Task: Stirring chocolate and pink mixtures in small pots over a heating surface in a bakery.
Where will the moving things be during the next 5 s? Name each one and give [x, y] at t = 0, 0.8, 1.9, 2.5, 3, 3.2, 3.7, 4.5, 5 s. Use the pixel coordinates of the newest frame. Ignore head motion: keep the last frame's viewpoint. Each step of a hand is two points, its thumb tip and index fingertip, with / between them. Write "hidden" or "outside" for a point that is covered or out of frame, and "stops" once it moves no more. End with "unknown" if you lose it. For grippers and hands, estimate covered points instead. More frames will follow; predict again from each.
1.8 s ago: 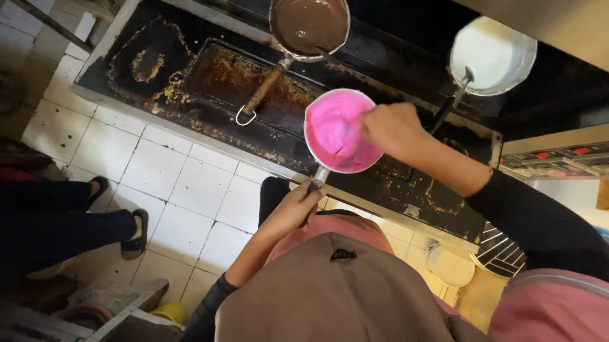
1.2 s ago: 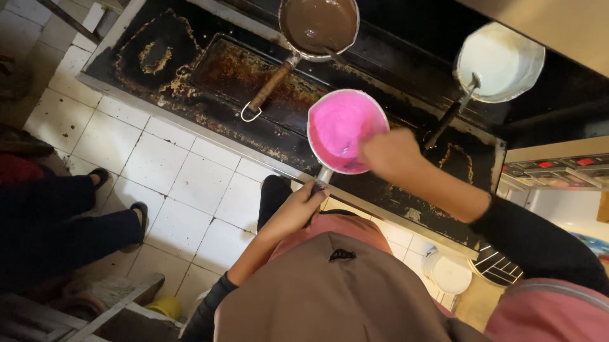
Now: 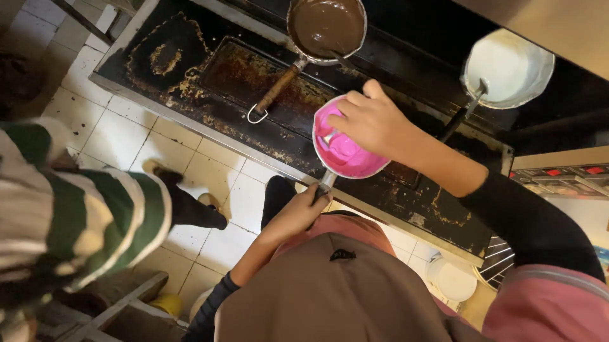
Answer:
metal spoon coated in pink: [330, 136] [348, 161] [368, 132] [364, 153] [377, 134] [363, 150] [371, 140] [368, 151] [387, 145]
right hand: [349, 119]/[344, 117] [355, 171]/[346, 162] [381, 139]/[376, 132] [373, 151]/[369, 147] [383, 139]/[380, 133] [373, 148]/[366, 147] [376, 143]/[373, 137] [375, 145]/[369, 141] [395, 133]/[391, 134]

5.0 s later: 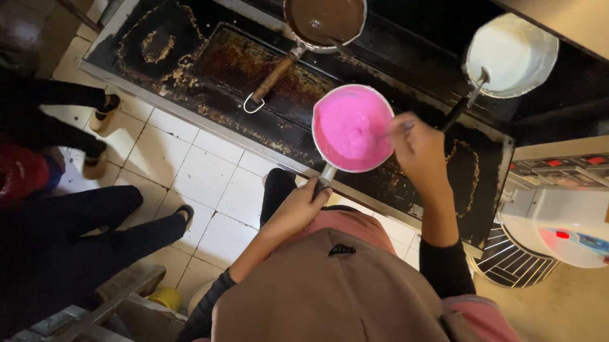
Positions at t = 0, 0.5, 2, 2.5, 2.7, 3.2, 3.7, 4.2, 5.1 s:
metal spoon coated in pink: [384, 135] [374, 123] [369, 137] [390, 104] [382, 116] [360, 138] [350, 155] [360, 134] [393, 145]
left hand: [329, 190]/[321, 184] [329, 188]/[322, 181] [325, 175]/[318, 168] [325, 174]/[316, 172] [325, 175]/[316, 172] [323, 179]/[316, 170] [325, 184]/[317, 181] [326, 184]/[318, 172] [327, 183]/[318, 174]
right hand: [393, 123]/[388, 123] [385, 128]/[383, 125] [386, 121]/[383, 118] [408, 108]/[402, 99] [394, 110]/[388, 108] [365, 136]/[355, 131] [359, 159]/[350, 150] [372, 140]/[369, 139] [412, 132]/[401, 135]

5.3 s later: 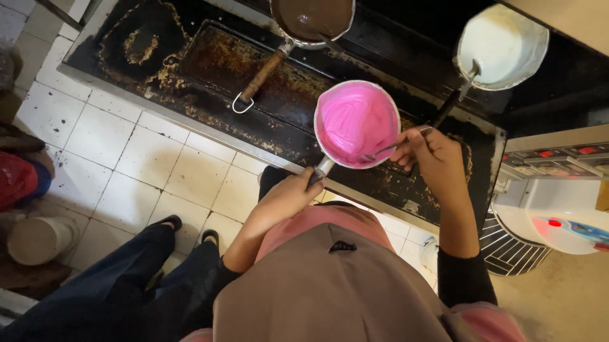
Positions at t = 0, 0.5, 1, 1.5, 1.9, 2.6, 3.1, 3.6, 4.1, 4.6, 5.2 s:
metal spoon coated in pink: [388, 148] [388, 128] [365, 136] [376, 135] [384, 124] [387, 148] [387, 139] [383, 117] [392, 103] [385, 127] [381, 105]
right hand: [416, 129]/[402, 137] [406, 105]/[405, 110] [383, 126]/[374, 125] [396, 128]/[391, 125] [406, 121]/[398, 117] [406, 133]/[400, 137] [403, 128]/[396, 126] [406, 113]/[399, 111] [404, 109]/[398, 107] [403, 114]/[397, 113] [403, 114]/[395, 105]

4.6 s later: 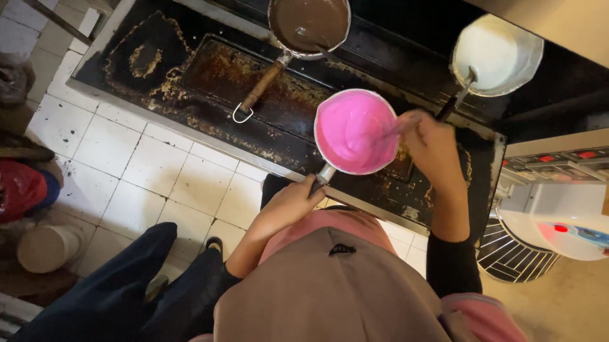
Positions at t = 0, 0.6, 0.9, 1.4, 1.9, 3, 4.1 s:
metal spoon coated in pink: [383, 136] [378, 115] [394, 123] [370, 135] [386, 126] [389, 133] [364, 142]
left hand: [323, 190]/[314, 179] [325, 190]/[318, 185] [325, 191]/[317, 183] [326, 189]/[318, 184] [327, 189]/[318, 183] [328, 197]/[318, 189] [329, 196]/[321, 190]
right hand: [400, 123]/[395, 122] [400, 123]/[393, 115] [405, 126]/[398, 121] [398, 124]/[392, 120] [393, 120]/[389, 122] [406, 122]/[403, 122] [379, 139]/[376, 136]

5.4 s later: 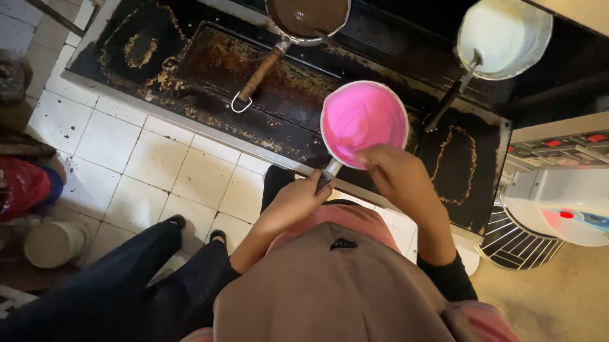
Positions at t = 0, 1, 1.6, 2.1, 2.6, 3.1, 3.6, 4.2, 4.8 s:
metal spoon coated in pink: [358, 152] [377, 142] [388, 107] [384, 131] [396, 118] [375, 141] [390, 147] [371, 119] [360, 144]
right hand: [377, 157]/[370, 148] [395, 134]/[393, 128] [394, 120]/[390, 115] [408, 118]/[406, 116] [407, 116]/[405, 117] [395, 129]/[391, 129] [395, 145]/[395, 141] [380, 137]/[374, 130] [377, 140]/[372, 134]

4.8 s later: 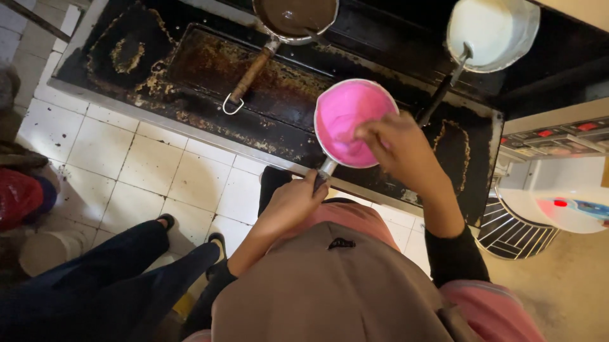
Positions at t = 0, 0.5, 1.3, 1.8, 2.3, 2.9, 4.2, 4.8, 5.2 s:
metal spoon coated in pink: [353, 141] [362, 136] [376, 145] [378, 98] [377, 139] [384, 129] [375, 150] [368, 125] [377, 133]
right hand: [370, 137]/[365, 130] [375, 123]/[372, 120] [392, 150]/[391, 145] [384, 120]/[379, 111] [379, 112]/[381, 107] [396, 113]/[401, 106] [389, 151]/[387, 147] [379, 151]/[376, 142] [382, 150]/[378, 141]

